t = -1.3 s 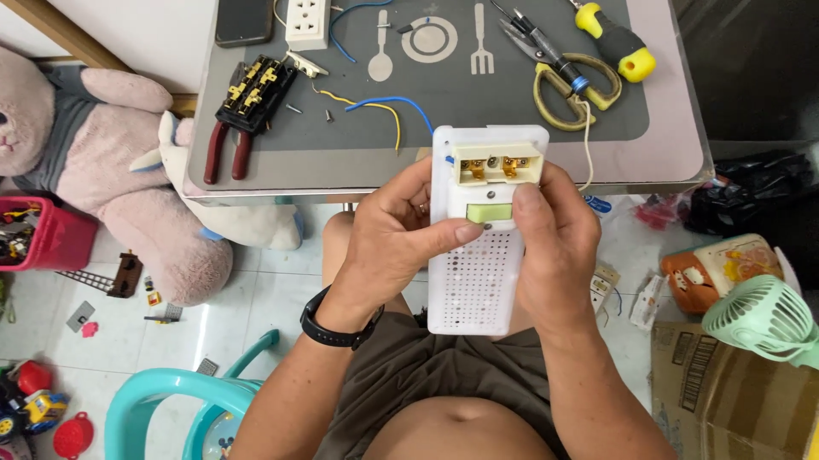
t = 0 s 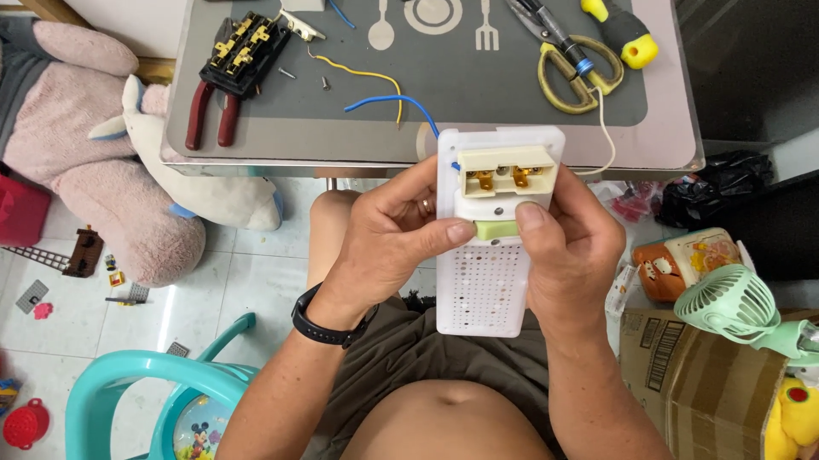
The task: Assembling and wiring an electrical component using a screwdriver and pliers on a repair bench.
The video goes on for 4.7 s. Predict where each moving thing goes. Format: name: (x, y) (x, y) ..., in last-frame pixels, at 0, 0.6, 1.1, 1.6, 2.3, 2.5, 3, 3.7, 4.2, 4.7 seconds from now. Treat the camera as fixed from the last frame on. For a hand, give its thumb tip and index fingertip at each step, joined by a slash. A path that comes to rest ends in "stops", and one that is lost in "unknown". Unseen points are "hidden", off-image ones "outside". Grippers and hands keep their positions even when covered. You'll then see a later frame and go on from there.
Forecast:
white perforated electrical panel with fuse holder and green switch: (493, 231) (478, 225) (483, 226) (479, 221) (472, 223) (475, 224) (479, 228) (478, 238) stops
left hand: (470, 227)/(472, 152) (458, 206)/(463, 154) (460, 216)/(458, 149) (455, 212)/(452, 147) (450, 217)/(442, 149) (452, 219)/(446, 151) (456, 228)/(449, 157) (455, 250)/(451, 169) (459, 253)/(456, 175) (450, 220)/(453, 181)
right hand: (524, 205)/(515, 167) (505, 192)/(498, 151) (509, 199)/(503, 153) (505, 196)/(504, 151) (493, 201)/(493, 153) (496, 205)/(497, 155) (499, 212)/(501, 153) (497, 229)/(504, 160) (499, 230)/(499, 166) (489, 223)/(488, 162)

